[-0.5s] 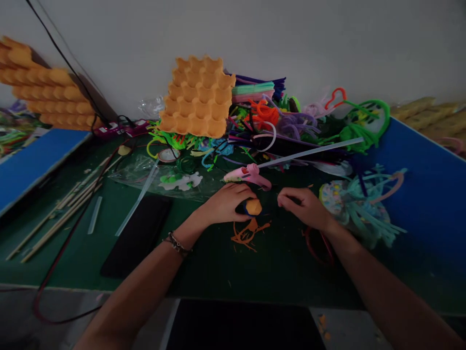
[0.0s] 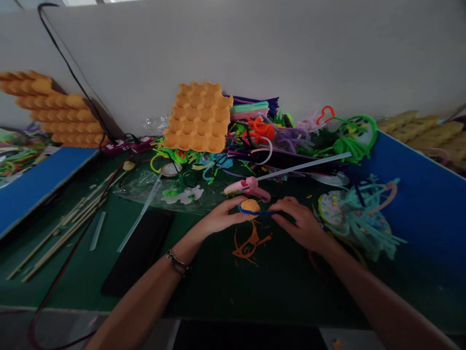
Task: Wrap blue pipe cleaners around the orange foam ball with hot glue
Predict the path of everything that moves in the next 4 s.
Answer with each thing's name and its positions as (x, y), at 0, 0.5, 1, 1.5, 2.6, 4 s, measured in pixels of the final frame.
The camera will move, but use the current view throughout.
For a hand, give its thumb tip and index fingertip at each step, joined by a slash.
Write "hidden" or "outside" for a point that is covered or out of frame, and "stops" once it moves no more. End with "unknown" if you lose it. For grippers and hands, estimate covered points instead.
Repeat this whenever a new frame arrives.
orange foam ball: (250, 207) (254, 212) (255, 221) (252, 232) (230, 188) (237, 193)
blue pipe cleaner: (267, 213) (265, 211) (264, 218) (304, 176) (255, 144) (263, 163)
pink hot glue gun: (247, 188) (247, 188) (247, 188) (247, 188) (253, 183) (278, 169)
left hand: (254, 216)/(256, 209) (259, 229)/(257, 198) (261, 233)/(261, 217) (249, 240)/(262, 236) (232, 190)/(227, 178) (239, 195)/(234, 188)
right hand: (271, 213)/(267, 217) (276, 212)/(278, 224) (272, 212)/(269, 219) (283, 197)/(266, 211) (259, 193)/(254, 185) (273, 182)/(288, 184)

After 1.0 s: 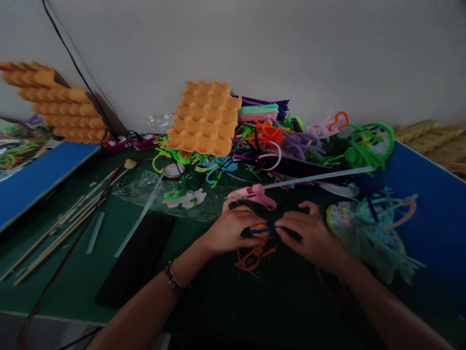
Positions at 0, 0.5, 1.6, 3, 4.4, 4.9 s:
orange foam ball: (259, 231) (259, 251) (234, 197) (242, 202) stops
blue pipe cleaner: (269, 229) (324, 196) (264, 151) (271, 172) stops
pink hot glue gun: (253, 194) (253, 194) (258, 190) (287, 179) (290, 178) (292, 176)
left hand: (265, 246)/(265, 228) (257, 264)/(269, 253) (237, 200)/(231, 186) (244, 204)/(238, 196) stops
right hand: (279, 225)/(275, 232) (303, 224)/(280, 234) (264, 201)/(258, 192) (280, 192)/(297, 195) (289, 191)/(301, 193) (291, 189)/(304, 191)

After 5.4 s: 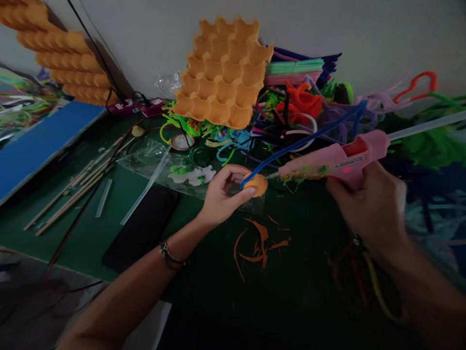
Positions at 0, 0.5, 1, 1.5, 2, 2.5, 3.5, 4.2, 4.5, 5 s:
orange foam ball: (256, 185) (256, 184) (253, 180) (251, 178) (251, 178) (253, 180) (247, 174) (241, 168) (247, 173) (237, 168)
blue pipe cleaner: (307, 140) (313, 126) (307, 96) (281, 62) (262, 61) (271, 64) (243, 66) (214, 59) (243, 65) (242, 63)
pink hot glue gun: (338, 161) hidden (347, 159) hidden hidden hidden hidden hidden hidden (308, 170)
left hand: (258, 188)/(252, 179) (256, 190)/(250, 177) (253, 184)/(247, 174) (249, 180)/(247, 171) (243, 178)/(246, 169) (245, 180)/(250, 172) (237, 172)/(245, 166) (233, 162)/(238, 163) (244, 172)/(243, 166) (240, 167)/(230, 161)
right hand: (330, 178)/(351, 184) (324, 175)/(354, 188) (335, 177)/(356, 185) (332, 179)/(357, 188) (327, 175)/(356, 184) (330, 177)/(356, 186) (329, 178)/(355, 189) (310, 180)/(346, 190) (315, 176)/(344, 182) (302, 180)/(299, 172)

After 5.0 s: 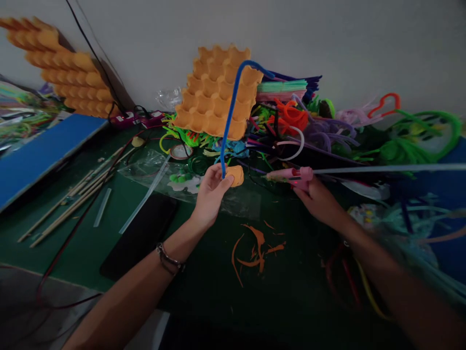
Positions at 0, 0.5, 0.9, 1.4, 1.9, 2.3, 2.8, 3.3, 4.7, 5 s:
orange foam ball: (234, 176) (239, 181) (248, 188) (248, 189) (249, 189) (252, 191) (252, 191) (250, 186) (248, 190) (251, 197)
blue pipe cleaner: (236, 87) (263, 102) (239, 97) (235, 111) (229, 115) (227, 125) (231, 115) (206, 125) (226, 125) (368, 186)
left hand: (236, 175)/(227, 169) (244, 181)/(233, 170) (249, 187)/(240, 175) (252, 188)/(240, 177) (253, 190)/(240, 177) (255, 192)/(243, 178) (255, 193)/(246, 175) (250, 188)/(241, 172) (252, 197)/(237, 174) (253, 206)/(254, 181)
right hand: (294, 186)/(291, 178) (304, 197)/(304, 189) (261, 198)/(261, 199) (261, 192)/(254, 198) (263, 191)/(255, 197) (265, 192)/(263, 198) (265, 193)/(264, 200) (269, 193)/(267, 195) (278, 194)/(277, 203) (268, 207)/(255, 200)

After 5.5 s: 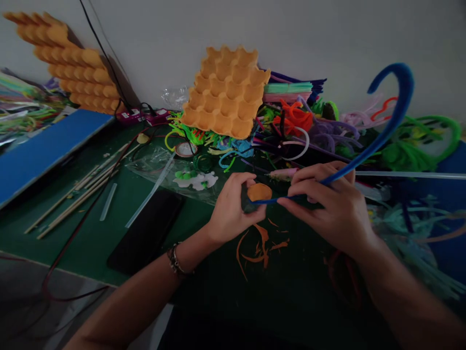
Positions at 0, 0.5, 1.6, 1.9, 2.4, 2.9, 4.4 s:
orange foam ball: (259, 193) (266, 199) (274, 204) (279, 205) (284, 209) (289, 213) (291, 219)
blue pipe cleaner: (368, 154) (371, 152) (379, 153) (379, 158) (349, 163) (352, 161) (350, 169)
left hand: (260, 202)/(259, 182) (269, 211)/(263, 191) (272, 219)/(268, 202) (274, 220)/(272, 205) (276, 225)/(274, 211) (281, 228)/(279, 213) (282, 227)/(289, 206)
right hand: (278, 197)/(290, 200) (288, 194)/(296, 196) (293, 193)/(301, 195) (307, 202)/(310, 201) (307, 200)/(306, 202) (300, 200)/(303, 204) (304, 189)/(307, 199)

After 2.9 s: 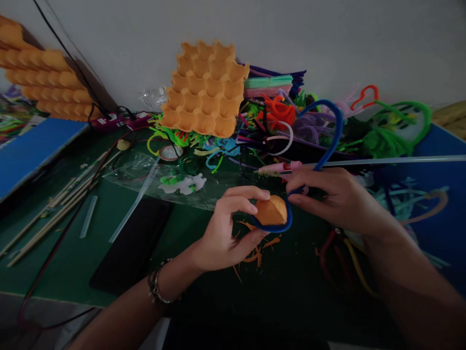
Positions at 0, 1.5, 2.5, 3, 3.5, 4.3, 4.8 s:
orange foam ball: (272, 212) (275, 217) (277, 223) (277, 226) (267, 214) (236, 194) (240, 181)
blue pipe cleaner: (329, 153) (329, 161) (326, 167) (328, 166) (321, 168) (329, 125) (260, 139)
left hand: (266, 228)/(260, 215) (268, 226)/(272, 205) (270, 230)/(275, 214) (271, 232)/(277, 217) (259, 215)/(261, 199) (230, 188)/(239, 181) (235, 177)/(233, 168)
right hand: (284, 196)/(287, 200) (287, 185)/(291, 194) (294, 198)/(319, 213) (295, 195)/(316, 210) (306, 180)/(300, 159) (297, 188)/(300, 179) (300, 190)/(301, 178)

